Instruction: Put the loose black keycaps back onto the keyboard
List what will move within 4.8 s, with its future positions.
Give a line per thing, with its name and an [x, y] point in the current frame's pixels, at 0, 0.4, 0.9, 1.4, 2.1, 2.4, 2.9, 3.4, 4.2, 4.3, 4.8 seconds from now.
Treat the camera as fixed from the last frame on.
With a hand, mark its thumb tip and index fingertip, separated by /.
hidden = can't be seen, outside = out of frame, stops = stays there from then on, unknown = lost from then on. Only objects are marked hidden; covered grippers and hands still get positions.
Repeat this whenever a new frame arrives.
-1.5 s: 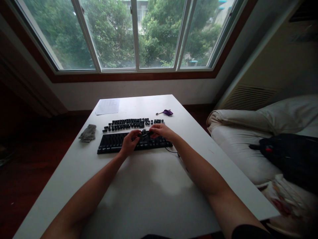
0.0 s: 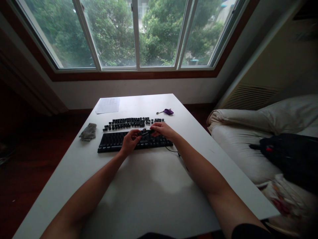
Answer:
black wire keycap puller: [149, 131] [150, 130] [153, 128] [160, 123] [166, 124] [166, 124] [165, 123] [166, 124] [169, 121] [171, 118] [166, 117]
black keycap: [141, 135] [140, 134] [140, 134] [140, 134] [141, 132] [145, 127] [148, 123] [148, 123] [148, 123] [149, 122] [147, 124]
left hand: [141, 137]/[140, 132] [140, 136]/[140, 132] [140, 137]/[140, 132] [140, 137]/[141, 133] [141, 134]/[141, 131] [144, 130]/[146, 127] [148, 126]/[149, 124] [147, 126]/[148, 124] [148, 125]/[148, 123] [149, 124]/[149, 123] [158, 145]/[161, 139]
right hand: [151, 127]/[151, 129] [152, 126]/[153, 127] [155, 123]/[155, 124] [161, 121]/[161, 119] [168, 122]/[169, 122] [168, 122]/[168, 122] [167, 122]/[168, 122] [167, 122]/[168, 122] [171, 119]/[171, 120] [172, 119]/[173, 118] [169, 112]/[167, 114]

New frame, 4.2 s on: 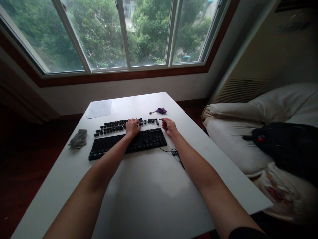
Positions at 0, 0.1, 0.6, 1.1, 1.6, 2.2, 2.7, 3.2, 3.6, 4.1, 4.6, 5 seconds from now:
black wire keycap puller: [161, 120] [163, 117] [156, 117] [157, 127] [154, 131] [161, 131] [156, 136] stops
left hand: [140, 126]/[140, 124] [141, 126]/[141, 124] [150, 147]/[153, 140] [153, 151]/[159, 143] [152, 152]/[158, 143] [152, 149]/[156, 142] [148, 143]/[150, 137] [149, 144]/[151, 139] [149, 146]/[153, 142] [150, 147]/[153, 145] [150, 147]/[153, 145] [148, 144]/[149, 141]
right hand: [163, 119]/[163, 119] [164, 118]/[165, 117] [159, 112]/[157, 115] [155, 123]/[158, 125] [152, 128]/[155, 129] [164, 126]/[165, 130] [156, 132]/[157, 135] [156, 131]/[159, 135] [157, 131]/[160, 136] stops

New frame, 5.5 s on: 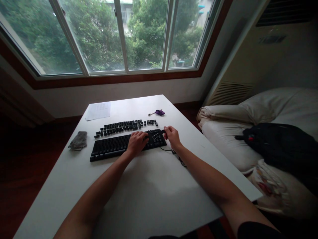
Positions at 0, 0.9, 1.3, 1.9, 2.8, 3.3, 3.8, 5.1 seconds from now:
black wire keycap puller: [162, 132] [169, 128] [168, 129] [167, 129] [166, 130] [164, 128] [163, 130] [165, 132]
black keycap: [148, 135] [148, 125] [146, 121] [140, 119] [144, 124] hidden hidden hidden
left hand: [148, 140]/[149, 137] [149, 128]/[148, 127] [146, 122]/[147, 121] [140, 118]/[139, 118] [144, 128]/[145, 126] [153, 135]/[154, 133] [158, 147]/[162, 142] [157, 148]/[161, 143]
right hand: [165, 127]/[166, 132] [173, 124]/[174, 127] [172, 125]/[172, 128] [170, 125]/[171, 129] [170, 126]/[170, 129] [168, 126]/[168, 127] [163, 128]/[163, 128] [167, 129]/[167, 129]

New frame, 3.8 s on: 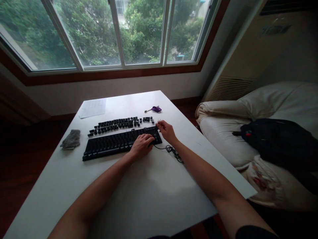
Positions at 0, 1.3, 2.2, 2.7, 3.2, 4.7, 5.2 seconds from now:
black keycap: hidden [153, 137] [148, 136] [148, 135] [148, 135] [137, 121] [135, 122]
left hand: [152, 145]/[156, 140] [152, 146]/[155, 141] [147, 138]/[148, 134] [148, 139]/[148, 131] [149, 139]/[150, 136] [137, 122]/[138, 121] [134, 123]/[136, 122]
right hand: [157, 125]/[158, 125] [162, 127]/[161, 127] [156, 127]/[156, 128] [155, 128]/[155, 129] [156, 127]/[158, 128] [165, 124]/[165, 126] [165, 124]/[165, 126]

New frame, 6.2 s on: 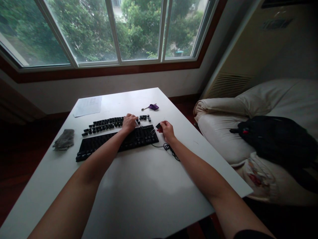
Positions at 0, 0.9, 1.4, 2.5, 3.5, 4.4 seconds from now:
left hand: [135, 121]/[140, 120] [136, 121]/[139, 120] [135, 121]/[140, 120] [135, 121]/[140, 119] [128, 122]/[130, 119] [136, 123]/[135, 120]

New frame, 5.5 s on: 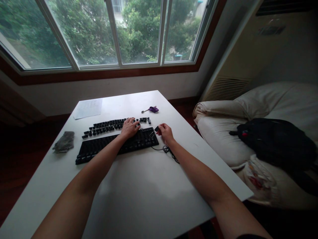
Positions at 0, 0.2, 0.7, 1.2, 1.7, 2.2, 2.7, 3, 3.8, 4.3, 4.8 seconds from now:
black wire keycap puller: [157, 129] [157, 129] [156, 129] [156, 129] [147, 130] [135, 132] [106, 139] [109, 139] [106, 142] [96, 146] [96, 141]
left hand: [140, 126]/[140, 123] [140, 126]/[140, 123] [139, 126]/[139, 124] [106, 136]/[108, 135] [80, 153]/[81, 147] [87, 154]/[89, 146] [92, 154]/[93, 146] [96, 160]/[97, 148] [97, 160]/[95, 148] [93, 157]/[92, 148] [89, 157]/[90, 154]
right hand: [159, 125]/[159, 128] [159, 126]/[159, 128] [159, 126]/[159, 128] [158, 126]/[159, 128] [149, 126]/[151, 125] [137, 126]/[139, 128] [107, 135]/[109, 136] [109, 136]/[111, 137] [105, 141]/[107, 139] [94, 145]/[95, 144] [96, 143]/[95, 136]

